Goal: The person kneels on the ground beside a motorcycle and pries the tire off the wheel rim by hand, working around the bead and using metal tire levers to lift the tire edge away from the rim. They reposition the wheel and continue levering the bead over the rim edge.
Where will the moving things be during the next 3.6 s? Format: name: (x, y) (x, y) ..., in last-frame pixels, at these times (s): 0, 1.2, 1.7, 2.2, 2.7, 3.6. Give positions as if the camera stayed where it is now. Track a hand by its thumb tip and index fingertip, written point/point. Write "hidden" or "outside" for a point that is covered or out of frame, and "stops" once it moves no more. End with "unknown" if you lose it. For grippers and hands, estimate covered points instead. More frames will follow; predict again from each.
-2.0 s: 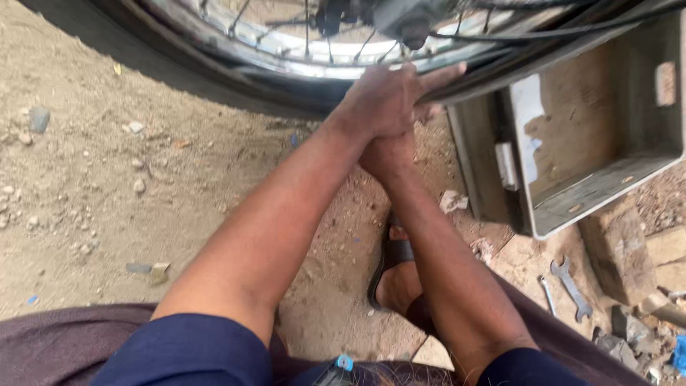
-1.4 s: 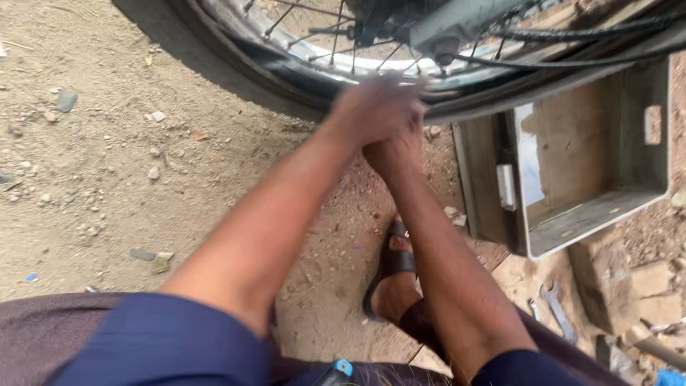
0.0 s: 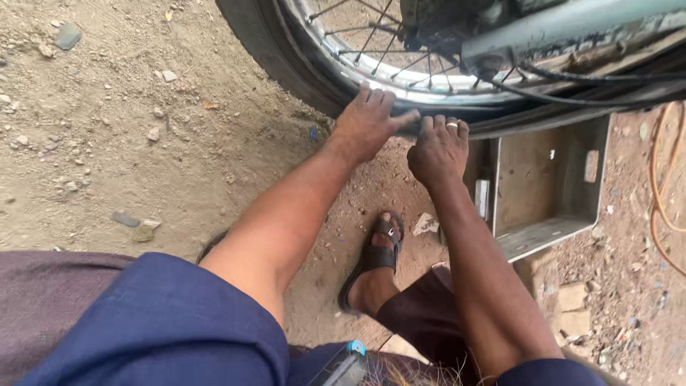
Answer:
spoked motorcycle wheel with tire: (439, 54) (448, 53) (439, 52) (430, 48) (441, 13) (375, 42)
left hand: (383, 130)/(414, 113) (408, 124)/(433, 110) (410, 127)/(411, 128) (339, 106)/(362, 74) (364, 104)/(363, 97) (261, 37)/(268, 21)
right hand: (418, 146)/(423, 124) (424, 150)/(438, 126) (423, 147)/(441, 123) (406, 136)/(421, 107) (398, 123)/(395, 110) (326, 108)/(317, 70)

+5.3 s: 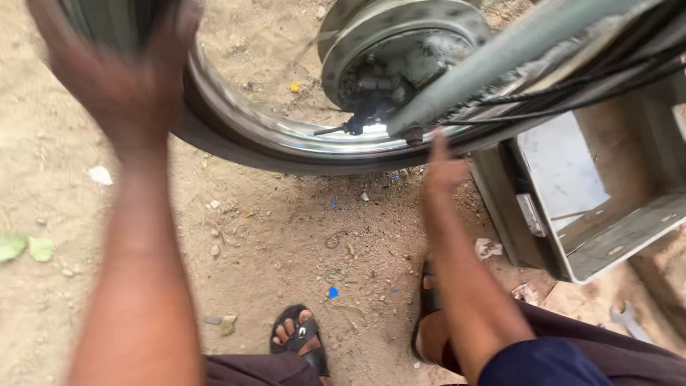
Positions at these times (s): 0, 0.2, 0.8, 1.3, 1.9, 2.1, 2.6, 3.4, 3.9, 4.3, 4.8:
spoked motorcycle wheel with tire: (375, 59) (375, 41) (384, 52) (397, 68) (406, 52) (401, 41) (386, 56) (393, 63) (386, 21) (352, 62) (345, 70)
left hand: (151, 28)/(67, 4) (285, 149)/(248, 133) unknown
right hand: (444, 123)/(454, 148) (498, 101)/(529, 122) (446, 121)/(447, 146) (459, 139)/(453, 152) (394, 188)/(405, 165) (394, 191)/(396, 152) (382, 182)/(382, 147) (382, 177)/(372, 157) (402, 139)/(410, 159) (385, 130)/(389, 141) (398, 119)/(411, 126)

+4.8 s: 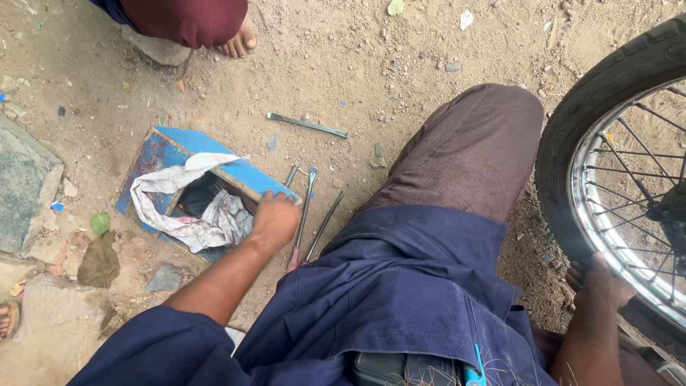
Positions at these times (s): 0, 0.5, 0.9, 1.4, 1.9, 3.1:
spoked motorcycle wheel with tire: (638, 188) (634, 194) (629, 202) outside stops
blue wooden box with rag: (204, 193) (195, 233) (190, 229) stops
red-handled flat screwdriver: (303, 218) (303, 218) (303, 218) (306, 220) (305, 222) (353, 175)
left hand: (292, 224)/(291, 216) (256, 298)/(258, 294) (294, 238)/(289, 232) (321, 228)/(315, 223) (315, 210)/(309, 204) (293, 186)/(283, 175)
right hand: (599, 252)/(594, 267) (593, 251)/(589, 264) (584, 247)/(579, 256) (562, 269)/(566, 274) (555, 276)/(559, 278) (547, 262)/(550, 261)

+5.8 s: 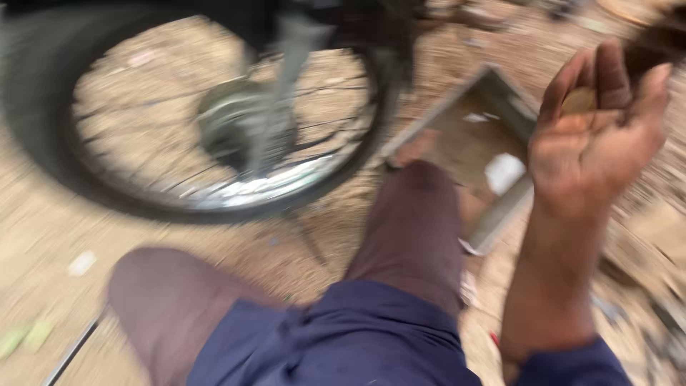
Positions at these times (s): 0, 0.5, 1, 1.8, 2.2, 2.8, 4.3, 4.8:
spoked motorcycle wheel with tire: (230, 118) (230, 118) (230, 118) (234, 106) (233, 101) (224, 118) (233, 120) (210, 117)
flat silver tire lever: (73, 352) outside (93, 369) (156, 169) (142, 173) (85, 207) outside outside
dark-handled metal tire lever: (307, 238) (307, 238) (307, 238) (307, 238) (307, 238) (307, 238) (202, 200) (189, 226)
left hand: (54, 358)/(46, 364) outside (80, 365)/(65, 345) (116, 168)/outside (101, 119)/outside (92, 134)/outside (77, 120)/(66, 110) (29, 115)/(44, 108)
right hand: (659, 79)/(601, 63) outside (177, 357)/(147, 326) (171, 177)/(169, 183) (163, 182)/(156, 183) (98, 181)/(74, 201) (195, 209)/(201, 196) (168, 233)/(168, 242)

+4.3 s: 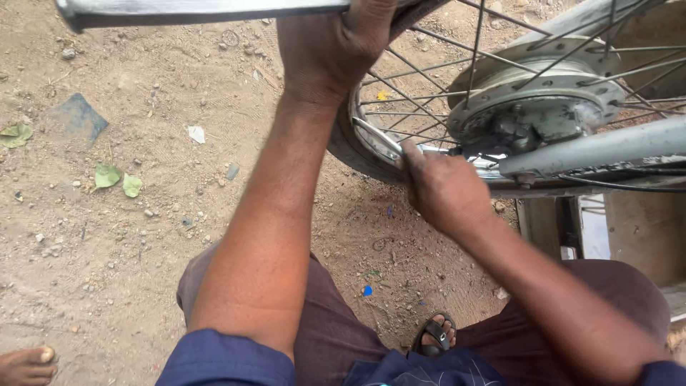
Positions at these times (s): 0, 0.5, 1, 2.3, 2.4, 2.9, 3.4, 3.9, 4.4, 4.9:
spoked motorcycle wheel with tire: (520, 86) (510, 71) hidden (515, 72) (518, 68) (520, 77) (521, 67) (498, 80) (507, 84) (511, 78)
flat silver tire lever: (230, 9) outside hidden outside outside outside outside outside (216, 99) (216, 99)
dark-handled metal tire lever: (394, 148) (339, 161) hidden hidden (399, 178) (403, 164) (370, 169) (339, 173) (345, 177) (312, 119)
right hand: (398, 161)/(406, 147) (325, 158)/(317, 167) (288, 148)/(284, 165) (336, 206)/(339, 191) (389, 213)/(396, 198) (420, 192)/(422, 185) (332, 169)/(319, 176) (323, 167)/(306, 174) (315, 180)/(311, 191) (263, 132)/(247, 143)

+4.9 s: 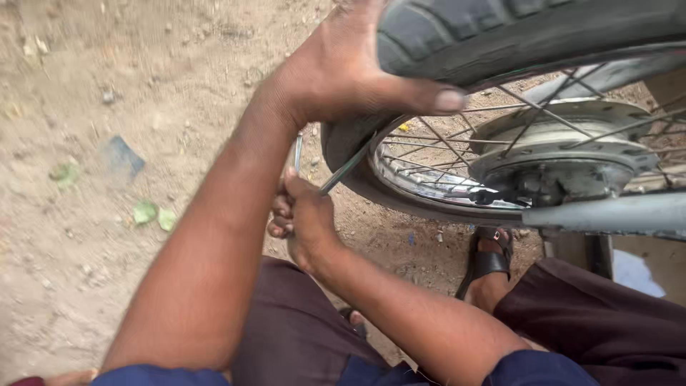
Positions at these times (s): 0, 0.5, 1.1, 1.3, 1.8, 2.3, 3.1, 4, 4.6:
spoked motorcycle wheel with tire: (533, 126) (537, 123) (542, 121) (530, 115) (537, 127) (524, 131) (561, 114) (539, 142) (527, 139)
dark-handled metal tire lever: (334, 179) (352, 226) (386, 206) (337, 185) (419, 213) (410, 195) (434, 264) (425, 226) (380, 200)
right hand: (286, 174)/(271, 186) (342, 227)/(345, 220) (376, 210)/(372, 223) (300, 176)/(285, 199) (419, 227)/(424, 218) (408, 212)/(413, 213) (435, 295)/(441, 255) (426, 241)/(430, 222) (367, 211)/(361, 218)

